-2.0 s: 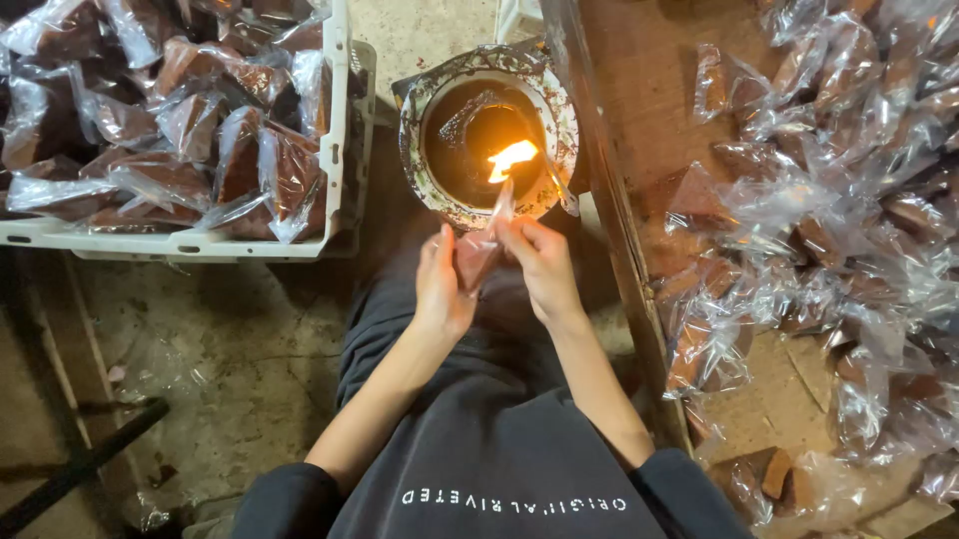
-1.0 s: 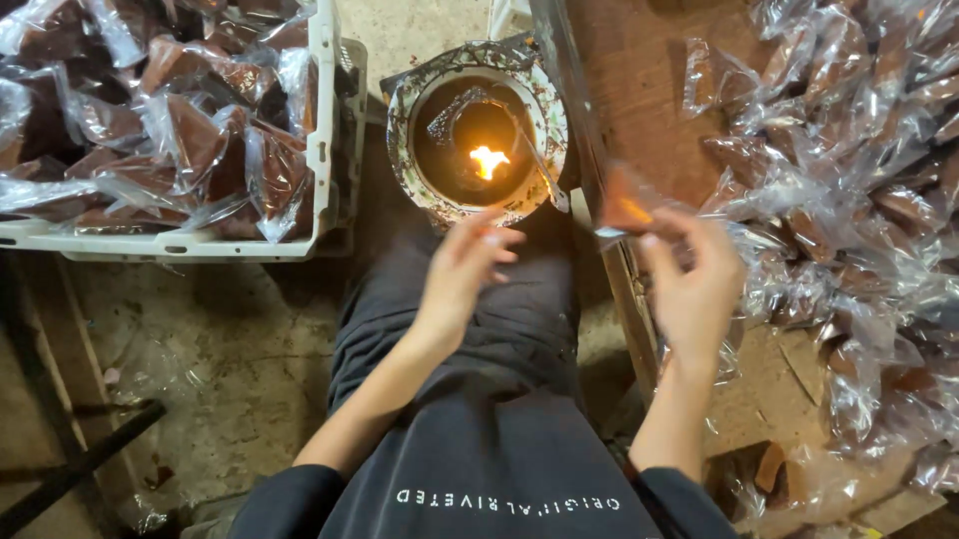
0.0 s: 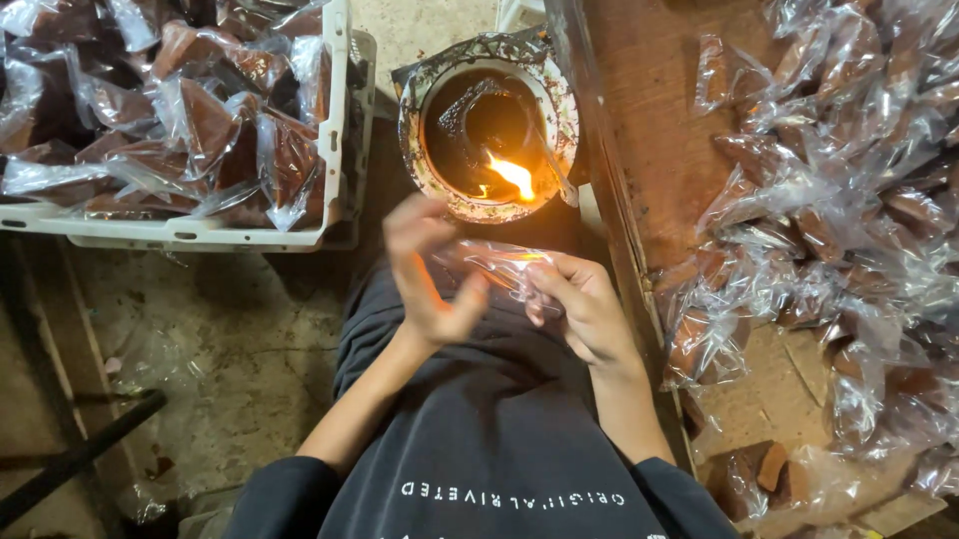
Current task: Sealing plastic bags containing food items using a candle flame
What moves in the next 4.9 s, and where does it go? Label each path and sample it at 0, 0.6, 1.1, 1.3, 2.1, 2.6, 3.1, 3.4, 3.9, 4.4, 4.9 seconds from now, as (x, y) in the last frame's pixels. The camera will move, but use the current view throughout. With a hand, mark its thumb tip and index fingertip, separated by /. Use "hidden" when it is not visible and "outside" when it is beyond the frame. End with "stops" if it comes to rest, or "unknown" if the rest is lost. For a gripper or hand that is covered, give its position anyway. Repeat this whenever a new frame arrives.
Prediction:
bagged brown triangular food piece: (491, 269) (502, 212) (502, 215) (520, 263) (251, 106) hidden hidden hidden hidden hidden hidden
bagged brown triangular food piece: hidden hidden hidden hidden hidden hidden (767, 210) (605, 267) (518, 254) (473, 247) (477, 225)
left hand: (495, 276)/(454, 226) (522, 236)/(518, 245) (524, 237)/(512, 250) (552, 306)/(530, 286) (303, 160)/(288, 115) (412, 216)/(400, 194) (499, 260)/(492, 234) (584, 287)/(568, 222) (499, 239)/(494, 248) (428, 194)/(419, 205) (452, 210)/(449, 202)
right hand: (532, 268)/(544, 295) (603, 233)/(587, 244) (538, 227)/(541, 217) (513, 239)/(517, 243) (794, 146)/(856, 137) (758, 212)/(759, 221) (773, 198)/(771, 195) (685, 224)/(645, 273) (517, 274)/(537, 230) (496, 243)/(503, 250) (486, 226)/(497, 247)

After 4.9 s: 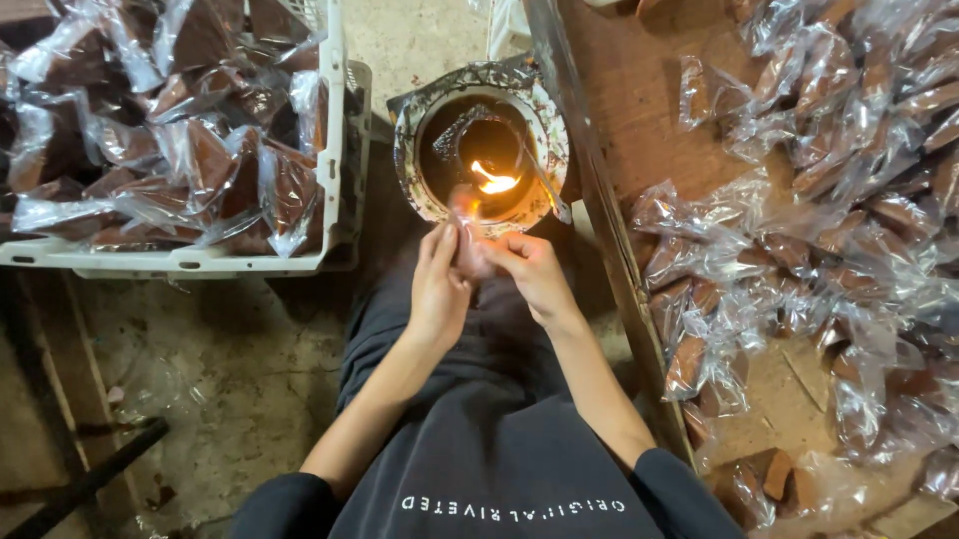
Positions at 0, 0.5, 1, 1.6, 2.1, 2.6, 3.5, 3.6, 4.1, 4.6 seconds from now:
bagged brown triangular food piece: (472, 244) (210, 157) (210, 157) (210, 157) (210, 157) (210, 157) (210, 157) (210, 157) hidden hidden
bagged brown triangular food piece: (664, 211) (655, 206) (518, 250) (522, 276) (487, 281) (508, 295) (509, 286) (516, 300) (241, 133) (264, 116)
bagged brown triangular food piece: hidden hidden (678, 260) (678, 260) (678, 260) (678, 260) (678, 260) (678, 260) (667, 254) (540, 258)
left hand: (448, 229)/(445, 222) (337, 201)/(369, 193) (513, 253)/(506, 227) (472, 257)/(470, 245) (465, 248)/(455, 258) (523, 312)/(506, 278) (513, 290)/(507, 254) (504, 291)/(517, 265) (352, 194)/(367, 179) (522, 273)/(510, 229)
right hand: (481, 245)/(491, 264) (632, 209)/(655, 197) (545, 297)/(566, 294) (619, 227)/(597, 250) (494, 298)/(502, 282) (524, 280)/(540, 263) (502, 299)/(513, 309) (503, 304)/(522, 318) (653, 249)/(681, 239) (612, 278)/(633, 286)

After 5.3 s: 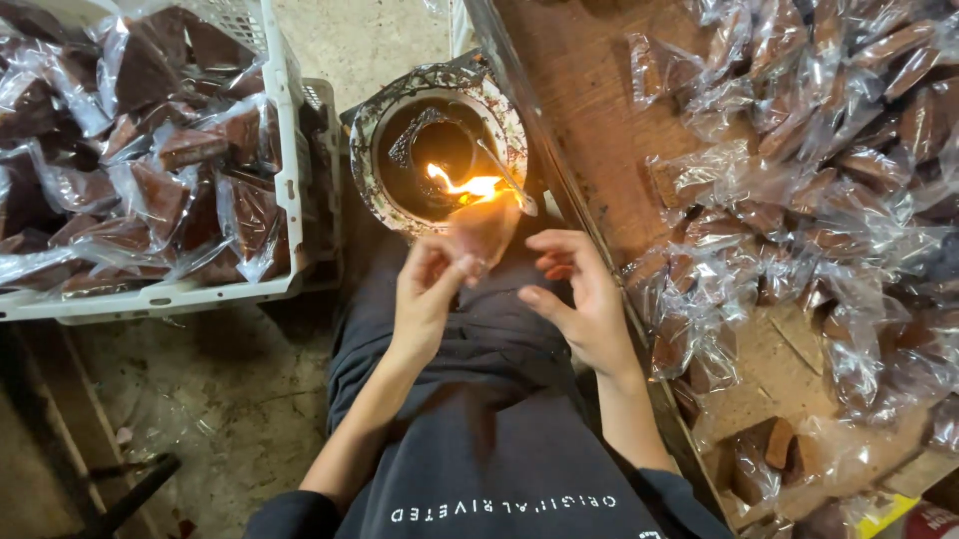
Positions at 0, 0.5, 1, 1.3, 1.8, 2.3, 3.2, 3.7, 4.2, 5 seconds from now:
bagged brown triangular food piece: (482, 232) (464, 304) (452, 278) (447, 280) (444, 276) (453, 271) (453, 256) (416, 259) (474, 319) (447, 290)
left hand: (470, 259)/(462, 257) (474, 337)/(469, 328) (403, 293)/(391, 283) (461, 285)/(435, 259) (460, 289)/(449, 279) (464, 296)/(457, 296) (469, 319)/(444, 282) (443, 275)/(443, 260) (446, 291)/(456, 279) (459, 266)/(442, 274)
right hand: (512, 290)/(531, 243) (505, 299)/(506, 283) (468, 302)/(475, 281) (461, 313)/(465, 307) (465, 304)/(469, 282) (475, 295)/(483, 304) (467, 294)/(489, 257) (432, 401)/(442, 296) (557, 256)/(493, 270) (468, 296)/(472, 278)

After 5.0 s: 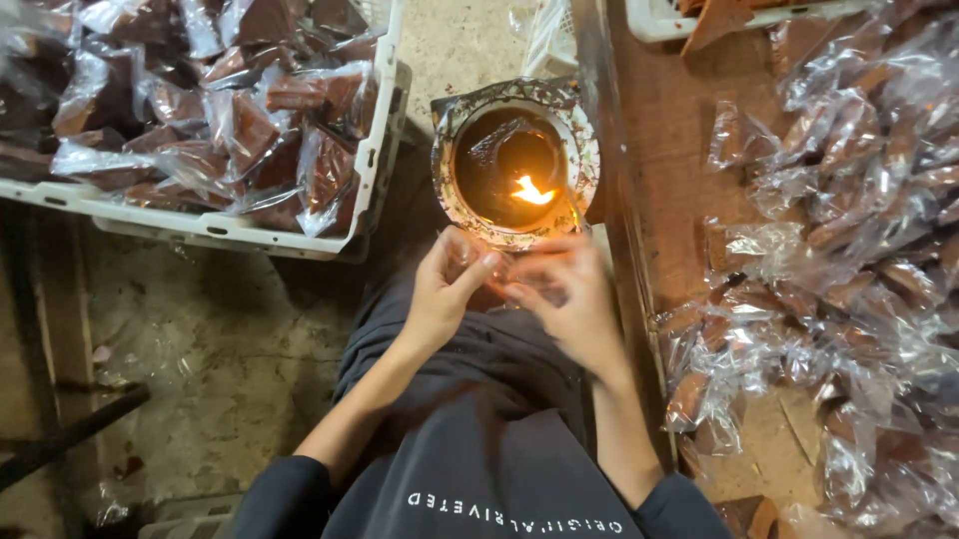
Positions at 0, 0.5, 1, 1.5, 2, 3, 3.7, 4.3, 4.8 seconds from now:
bagged brown triangular food piece: (499, 274) (494, 266) (463, 232) hidden hidden hidden hidden hidden hidden
bagged brown triangular food piece: (746, 247) (746, 247) (746, 247) (720, 240) (532, 286) (517, 285) (492, 281) (212, 138) hidden
left hand: (507, 257)/(487, 261) (458, 233)/(460, 249) (440, 207)/(456, 210) (496, 254)/(502, 229) (501, 266)/(512, 270) (532, 312)/(511, 294) (526, 312)/(503, 267) (331, 179)/(301, 121) (126, 96)/(68, 79)
right hand: (507, 288)/(515, 272) (520, 237)/(507, 251) (512, 244)/(519, 247) (677, 240)/(700, 223) (615, 232)/(587, 262) (546, 266)/(560, 248) (510, 288)/(518, 308) (691, 283)/(712, 274) (763, 377)/(800, 390)

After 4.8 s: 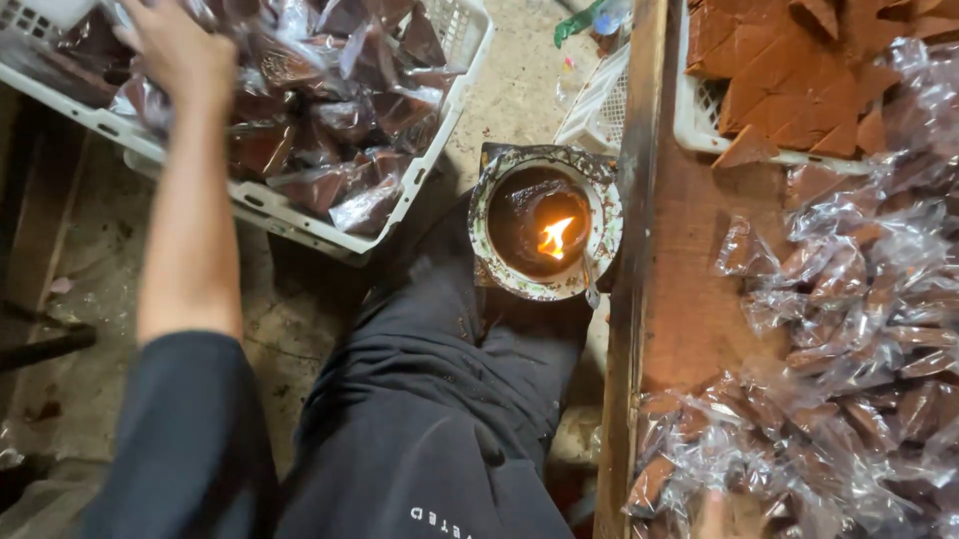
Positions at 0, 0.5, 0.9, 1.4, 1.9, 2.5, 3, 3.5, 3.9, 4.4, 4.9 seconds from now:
bagged brown triangular food piece: hidden (688, 358) (684, 367) (696, 407) (554, 348) (534, 338) (509, 320) (521, 309) (340, 181) hidden hidden
bagged brown triangular food piece: hidden hidden (702, 290) (702, 290) (702, 290) (702, 290) (702, 290) (702, 290) (700, 272) (584, 341) (539, 332)
left hand: (214, 48)/(166, 14) (366, 166)/(329, 119) (450, 308)/(446, 282) (527, 342)/(533, 323) (543, 353)/(548, 322) (521, 317)/(522, 306) (481, 268)/(460, 264) (503, 286)/(502, 283) (383, 232)/(412, 239) (542, 314)/(532, 276) (527, 319)/(510, 298)
right hand: (716, 488)/(744, 510) (689, 347)/(718, 342) (668, 354)/(685, 358) (665, 414)/(657, 402) (621, 345)/(600, 351) (623, 349)/(643, 328) (518, 354)/(523, 336) (532, 310)/(531, 327) (652, 269)/(668, 258) (565, 356)/(602, 319) (542, 337)/(568, 302)

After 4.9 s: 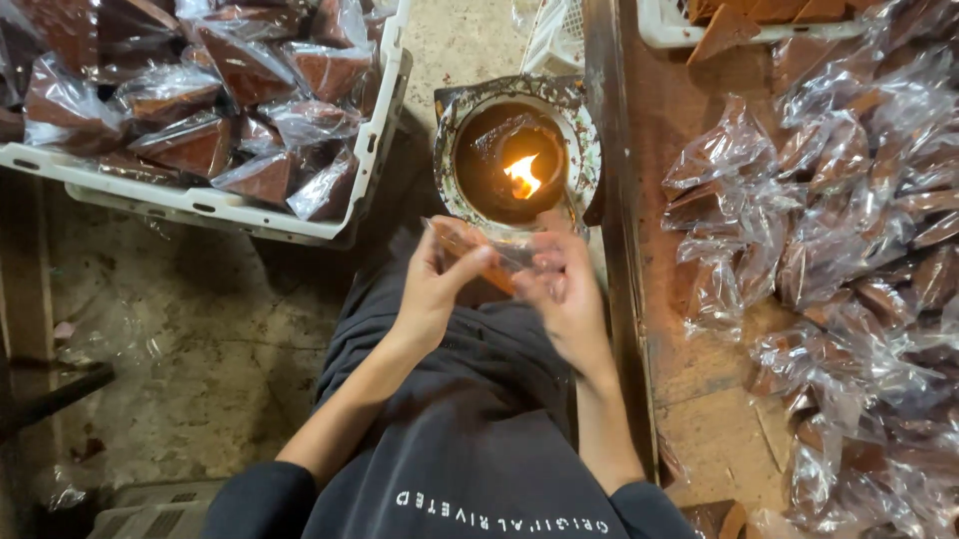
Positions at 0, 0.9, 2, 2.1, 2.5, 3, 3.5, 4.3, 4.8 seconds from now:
bagged brown triangular food piece: (487, 258) (468, 275) (537, 278) (519, 279) (361, 179) (207, 83) stops
bagged brown triangular food piece: (697, 207) (697, 207) (697, 207) (697, 207) (696, 205) (687, 250) (533, 283) (493, 273) (529, 284)
left hand: (492, 253)/(473, 236) (471, 247)/(451, 250) (539, 320)/(539, 305) (525, 315)/(521, 283) (407, 186)/(341, 148) (557, 311)/(551, 250) (519, 274)/(509, 258) (488, 256)/(473, 237) (512, 274)/(503, 240)
right hand: (512, 268)/(537, 228) (477, 299)/(491, 252) (532, 261)/(540, 249) (526, 265)/(526, 287) (665, 198)/(683, 195) (648, 265)/(688, 235) (629, 253)/(626, 260) (501, 327)/(522, 276) (513, 302)/(520, 286)

